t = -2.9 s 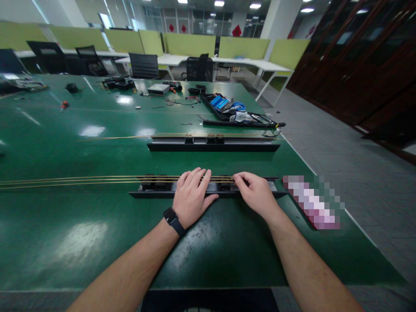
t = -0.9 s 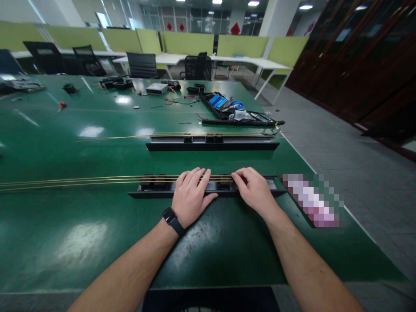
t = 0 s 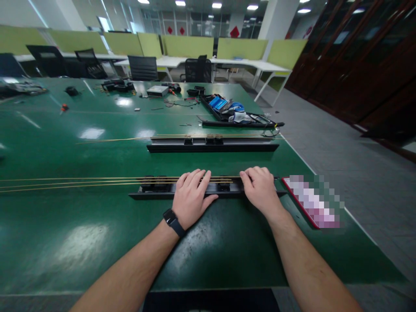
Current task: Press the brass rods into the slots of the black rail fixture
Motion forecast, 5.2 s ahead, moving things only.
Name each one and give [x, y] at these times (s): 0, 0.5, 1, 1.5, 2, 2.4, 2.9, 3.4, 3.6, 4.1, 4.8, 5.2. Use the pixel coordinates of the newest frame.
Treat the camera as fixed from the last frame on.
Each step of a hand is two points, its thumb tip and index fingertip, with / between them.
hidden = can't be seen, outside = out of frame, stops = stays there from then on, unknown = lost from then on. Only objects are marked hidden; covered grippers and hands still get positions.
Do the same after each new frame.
right hand: [242, 173]/[243, 180] [238, 173]/[241, 181] [236, 174]/[237, 180] [237, 173]/[239, 178] [235, 174]/[236, 179] stops

